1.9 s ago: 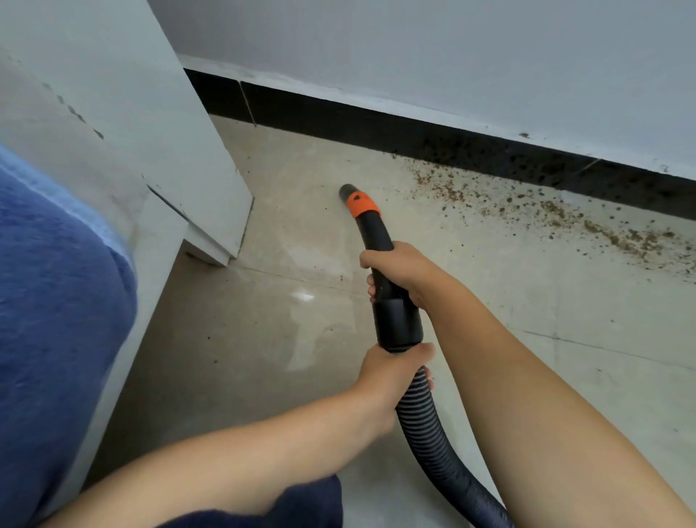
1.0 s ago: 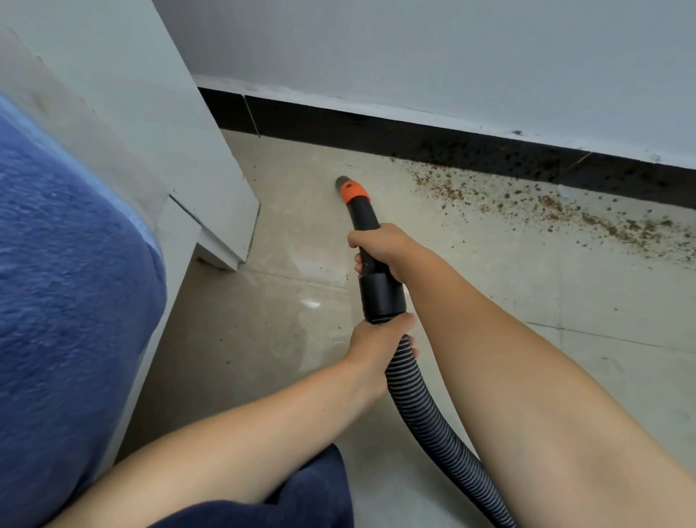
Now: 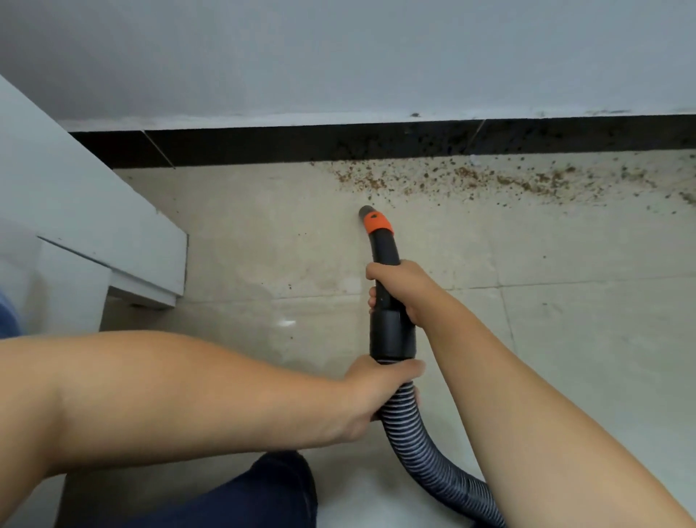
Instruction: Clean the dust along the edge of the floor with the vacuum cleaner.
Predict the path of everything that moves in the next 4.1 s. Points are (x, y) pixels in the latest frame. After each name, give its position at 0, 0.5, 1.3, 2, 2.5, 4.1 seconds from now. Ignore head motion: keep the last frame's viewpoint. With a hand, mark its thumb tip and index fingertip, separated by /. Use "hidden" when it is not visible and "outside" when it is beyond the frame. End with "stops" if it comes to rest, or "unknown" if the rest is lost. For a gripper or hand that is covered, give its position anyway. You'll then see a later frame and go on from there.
black vacuum hose with orange-collared nozzle: (393, 334) (411, 303) (408, 274) (410, 254) (382, 271) (413, 276)
left hand: (425, 368)/(418, 373) (436, 334)/(429, 337) (434, 304)/(427, 308) (431, 283)/(423, 285) (402, 296)/(396, 299) (435, 304)/(428, 306)
right hand: (366, 279)/(374, 277) (382, 253)/(388, 252) (378, 230)/(385, 230) (388, 212)/(396, 211) (356, 223)/(363, 222) (386, 230)/(392, 229)

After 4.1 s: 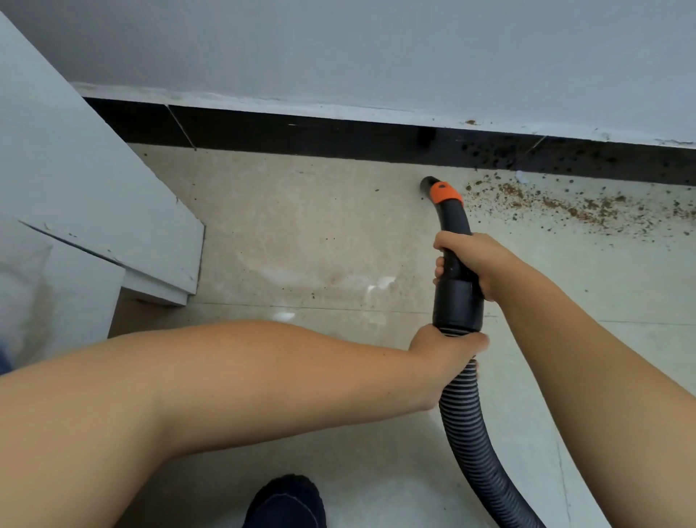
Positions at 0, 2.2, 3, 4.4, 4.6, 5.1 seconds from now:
black vacuum hose with orange-collared nozzle: (458, 306) (660, 335) (550, 313) (557, 295) (573, 287) (563, 275)
left hand: (484, 342)/(472, 341) outside/(687, 381) (601, 350)/(583, 355) (604, 330)/(588, 336) (616, 323)/(600, 327) (607, 310)/(586, 313)
right hand: (431, 249)/(436, 248) (602, 283)/(604, 283) (507, 258)/(510, 258) (521, 241)/(522, 242) (544, 235)/(544, 237) (532, 225)/(533, 227)

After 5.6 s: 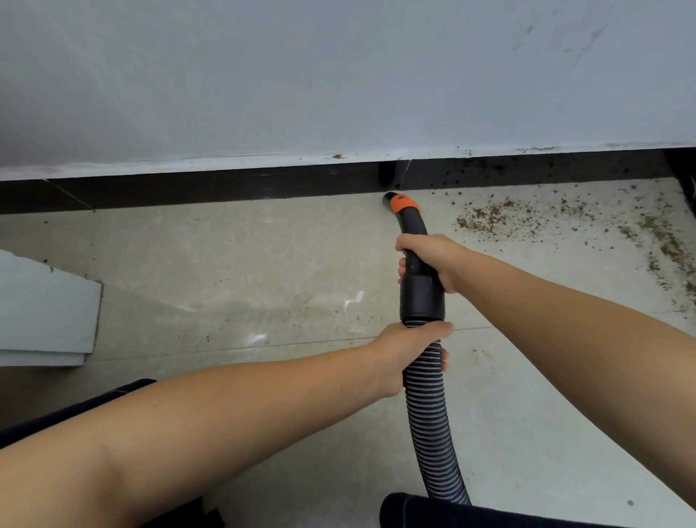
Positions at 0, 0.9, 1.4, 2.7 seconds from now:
black vacuum hose with orange-collared nozzle: (422, 298) (482, 294) (537, 365) (505, 327)
left hand: (453, 330)/(443, 336) (513, 340)/(496, 343) (570, 417)/(547, 412) (531, 374)/(516, 372)
right hand: (393, 252)/(400, 252) (453, 250)/(456, 253) (503, 305)/(512, 309) (482, 273)/(488, 276)

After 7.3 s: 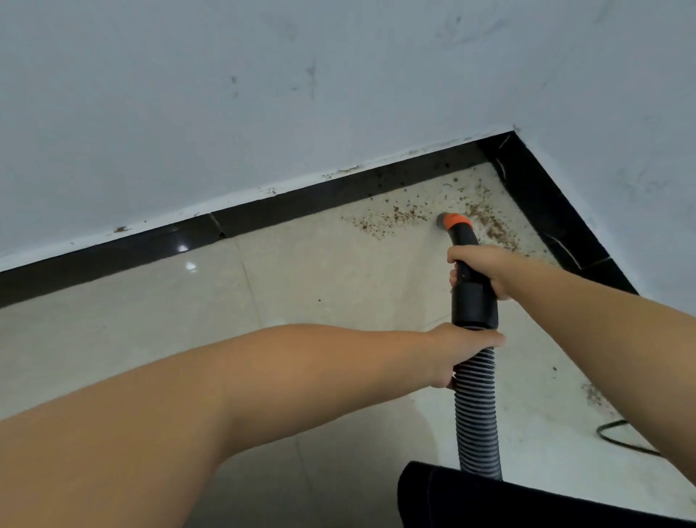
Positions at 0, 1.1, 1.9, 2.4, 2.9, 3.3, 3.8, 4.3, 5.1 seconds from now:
black vacuum hose with orange-collared nozzle: (474, 306) (466, 324) (439, 322) (449, 292) (443, 290) (442, 293) (441, 310) (490, 299) (514, 268)
left hand: (498, 339)/(488, 353) (498, 356)/(488, 358) (475, 351)/(465, 356) (482, 321)/(472, 324) (478, 313)/(468, 318) (478, 316)/(468, 322) (480, 329)/(472, 338) (523, 330)/(512, 333) (534, 295)/(521, 297)
right hand: (443, 265)/(450, 266) (434, 276)/(440, 276) (402, 275)/(407, 275) (417, 249)/(422, 249) (402, 250)/(407, 250) (401, 253)/(406, 252) (389, 272)/(394, 269) (459, 255)/(463, 255) (498, 224)/(506, 226)

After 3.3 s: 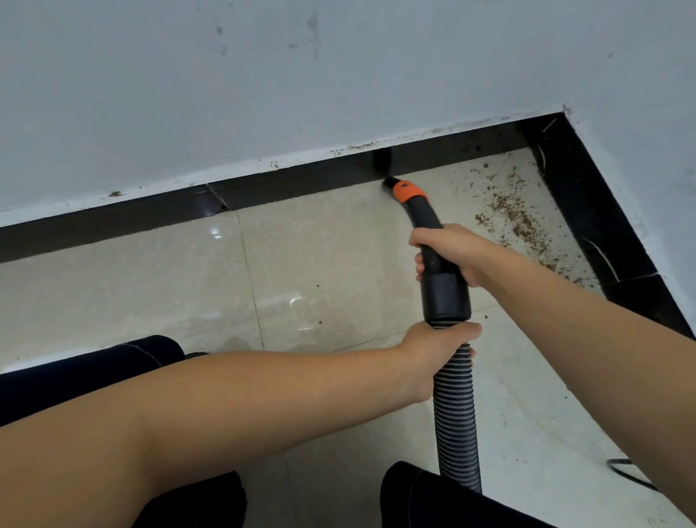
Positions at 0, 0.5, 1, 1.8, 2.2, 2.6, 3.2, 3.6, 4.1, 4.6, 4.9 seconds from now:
black vacuum hose with orange-collared nozzle: (446, 297) (441, 316) (501, 309) (536, 275) (531, 260) (542, 277) (562, 281) (550, 275) (563, 292) (553, 285) (529, 264)
left hand: (482, 328)/(470, 333) (482, 343)/(472, 351) (533, 350)/(519, 352) (555, 309)/(540, 308) (551, 294)/(538, 294) (573, 311)/(555, 313) (591, 318)/(570, 320) (579, 311)/(559, 312) unknown
right hand: (406, 246)/(413, 246) (389, 267)/(396, 264) (473, 254)/(478, 255) (525, 223)/(534, 226) (518, 210)/(526, 212) (509, 225)/(514, 224) (536, 228)/(545, 231) (521, 226)/(528, 227) (519, 243)/(527, 241) (509, 238)/(518, 236) (504, 216)/(512, 217)

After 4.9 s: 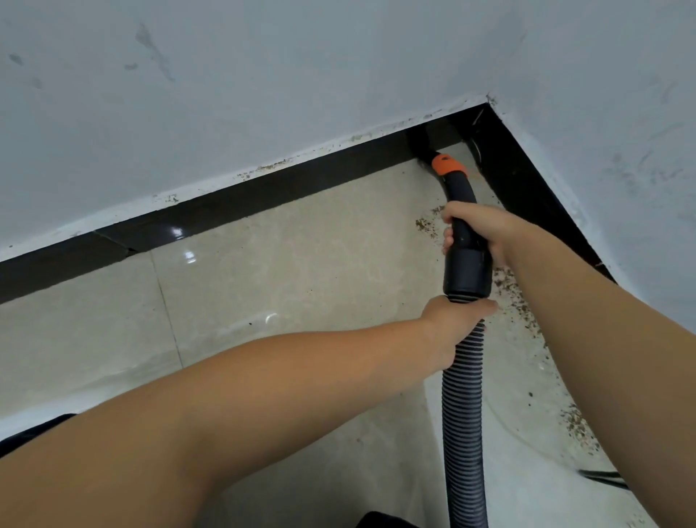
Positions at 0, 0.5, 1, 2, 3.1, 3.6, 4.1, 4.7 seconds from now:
black vacuum hose with orange-collared nozzle: (468, 273) (432, 294) (349, 333) (342, 323) (359, 307) (400, 338) (382, 304) (393, 319)
left hand: (498, 308)/(483, 312) (463, 343)/(449, 351) (359, 395)/(350, 396) (348, 378)/(340, 375) (364, 357)/(358, 355) (396, 390)/(387, 387) (390, 351)/(381, 350) (399, 367)/(391, 367)
right hand: (437, 224)/(445, 224) (400, 243)/(408, 241) (355, 266)/(365, 270) (354, 259)/(363, 264) (373, 246)/(382, 250) (427, 284)/(435, 290) (397, 243)/(405, 248) (409, 258)/(417, 263)

